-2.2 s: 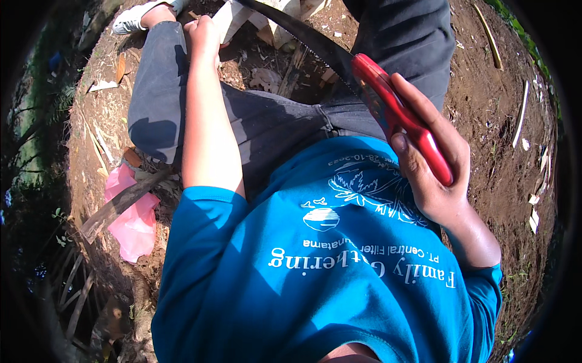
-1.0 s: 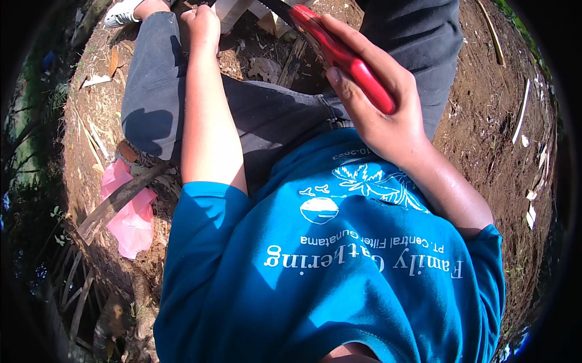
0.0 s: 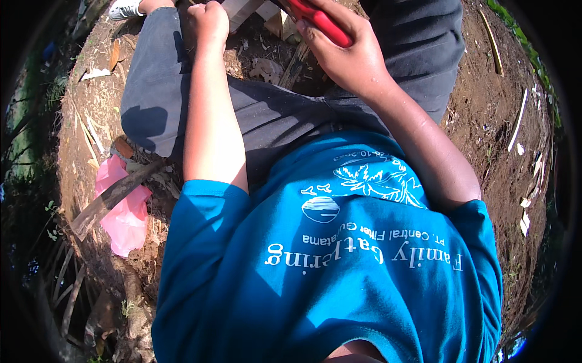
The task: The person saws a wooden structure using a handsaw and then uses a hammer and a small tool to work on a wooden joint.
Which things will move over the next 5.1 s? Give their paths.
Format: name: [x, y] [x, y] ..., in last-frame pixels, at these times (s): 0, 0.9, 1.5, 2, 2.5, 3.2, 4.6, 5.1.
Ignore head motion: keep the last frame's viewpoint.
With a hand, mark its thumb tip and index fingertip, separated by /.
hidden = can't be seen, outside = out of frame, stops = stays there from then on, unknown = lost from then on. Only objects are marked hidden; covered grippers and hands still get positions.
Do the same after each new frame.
handsaw with red handle: [307, 13] [322, 12] [312, 8] [371, 43] [330, 15] [306, 14] outside [365, 35]
wooden stool-like structure: [271, 15] [275, 18] [280, 13] [279, 10] [287, 13] [266, 22] [277, 15] [264, 14]
small pale wood offcut: [240, 11] [253, 20] [242, 3] [241, 1] [232, 7] hidden [244, 10] [244, 13]
left hand: [207, 6]/[211, 15] [224, 15]/[221, 14] [249, 7]/[240, 7] [247, 6]/outside [243, 5]/[237, 7] [233, 12]/[221, 9] [256, 12]/[241, 0] [255, 15]/[238, 6]
right hand: [306, 30]/outside [333, 30]/outside [341, 40]/[335, 5] [422, 102]/[418, 51] [353, 58]/[348, 15] [323, 33]/outside [332, 7]/outside [413, 75]/[406, 28]

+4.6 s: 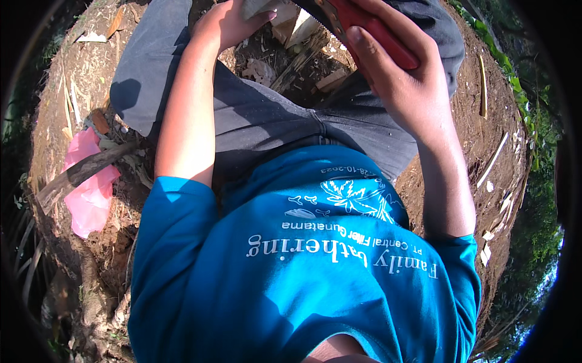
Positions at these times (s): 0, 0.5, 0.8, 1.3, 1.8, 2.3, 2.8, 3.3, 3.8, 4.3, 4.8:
handsaw with red handle: [346, 18] [374, 62] [319, 16] [328, 14] outside outside [326, 8] [353, 55] [324, 22] [316, 22] [342, 35]
wooden stool-like structure: [296, 22] [285, 18] [279, 18] [295, 13] outside [277, 5] [281, 9] [279, 20] [284, 22] [284, 15] [288, 21]
small pale wood offcut: [259, 8] [258, 11] [244, 16] [231, 54] stops
left hand: [270, 13]/outside [269, 16]/[254, 3] [255, 25]/[240, 14] [232, 11]/outside outside outside outside outside outside stops
right hand: [355, 30]/outside [410, 108]/[413, 64] [322, 28]/outside [337, 50]/[343, 9] [331, 39]/[334, 2] outside [350, 43]/[351, 3] [380, 102]/[382, 61] [329, 34]/outside [331, 65]/[332, 34] [363, 73]/[358, 43]

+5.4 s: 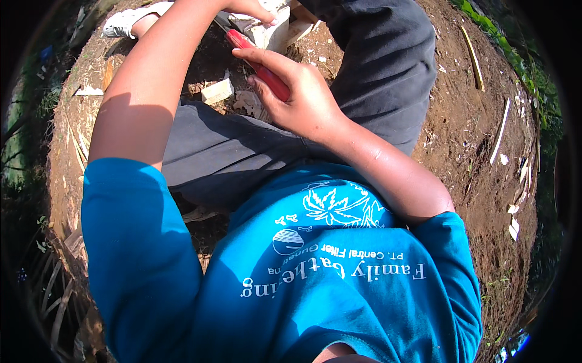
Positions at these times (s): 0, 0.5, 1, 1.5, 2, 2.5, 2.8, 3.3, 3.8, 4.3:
handsaw with red handle: [236, 38] [283, 70] [239, 71] [507, 104] [453, 143] hidden hidden hidden hidden hidden
wooden stool-like structure: [271, 27] [258, 44] [259, 33] [255, 10] outside [252, 2] [254, 3] outside [248, 10] [236, 13]
left hand: [266, 14]/[264, 8] [273, 14]/[272, 5] outside [266, 14]/[229, 1] [279, 17]/[247, 8] [211, 12]/[256, 13] [199, 2]/outside outside [195, 38]/[214, 36] [187, 7]/[199, 12]
right hand: [257, 81]/[241, 55] [319, 110]/[304, 80] [277, 123]/[258, 98] [532, 207]/[535, 152] [446, 149]/[454, 143] [405, 149]/[410, 143] [403, 155]/[406, 149] [437, 117]/[436, 109] outside outside

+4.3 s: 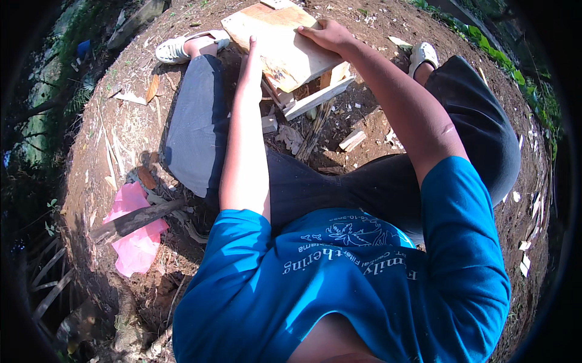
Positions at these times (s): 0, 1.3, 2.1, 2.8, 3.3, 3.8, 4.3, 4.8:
wooden stool-like structure: [287, 54] [277, 47] [277, 49] [287, 50] [273, 50] [257, 52] [277, 53] [279, 42]
left hand: [245, 41]/[253, 47] [252, 34]/[249, 39] [250, 32]/[248, 38] [300, 59]/[297, 64] [289, 59]/[284, 56] [322, 62]/[309, 53] [274, 35]/[262, 17] [299, 72]/[283, 64]
right hand: [298, 32]/[314, 31] [288, 35]/[296, 29] [290, 32]/[305, 28] [312, 18]/[323, 7] [288, 14]/[302, 0] [293, 12]/[305, 0] [292, 10]/[305, 2] [320, 11]/outside

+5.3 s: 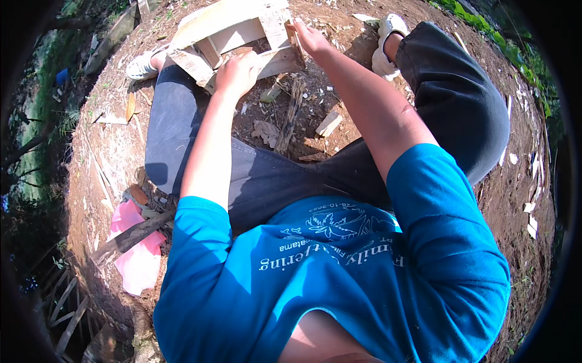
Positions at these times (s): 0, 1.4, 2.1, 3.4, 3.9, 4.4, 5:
wooden stool-like structure: [236, 44] [247, 64] [266, 64] [309, 77] [313, 79] [311, 79] [312, 74]
left hand: [259, 65]/[252, 62] [230, 73]/[223, 59] [186, 27]/[203, 28] [258, 60]/[250, 54] [264, 77]/[253, 66] [264, 76]/[255, 65] [259, 63]/[265, 58]
right hand: [290, 21]/[286, 26] [303, 52]/[310, 38] [314, 11]/[324, 8] outside [410, 103]/[397, 91] [414, 136]/[417, 127] [416, 139]/[422, 127]

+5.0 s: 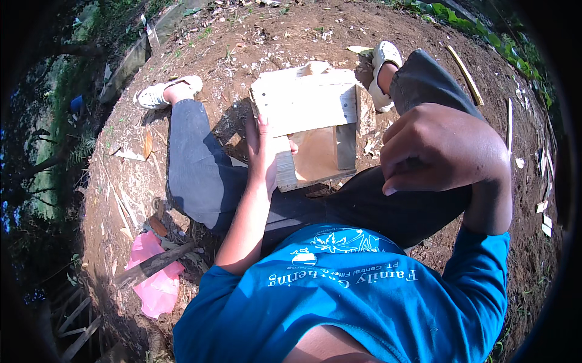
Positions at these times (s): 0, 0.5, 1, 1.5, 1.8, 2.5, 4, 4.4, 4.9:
wooden stool-like structure: [309, 123] [313, 127] [286, 109] [279, 102] [274, 96] [294, 94] [249, 85] [276, 93] [243, 111]
left hand: [262, 118]/[268, 109] [262, 124]/[269, 113] [239, 70]/[255, 87] [247, 42]/[254, 62] [243, 42]/[242, 53] [302, 103]/[259, 86] [276, 117]/[246, 89] [266, 136]/[256, 112] [221, 161]/[225, 142]
right hand: [391, 185]/[399, 173] [398, 182]/[403, 172] [506, 80]/[496, 66] [410, 200]/[413, 196] [409, 210]/[409, 206] [398, 167]/[394, 168] [421, 174]/[423, 173] [401, 158]/[405, 155] [464, 116]/[463, 117]

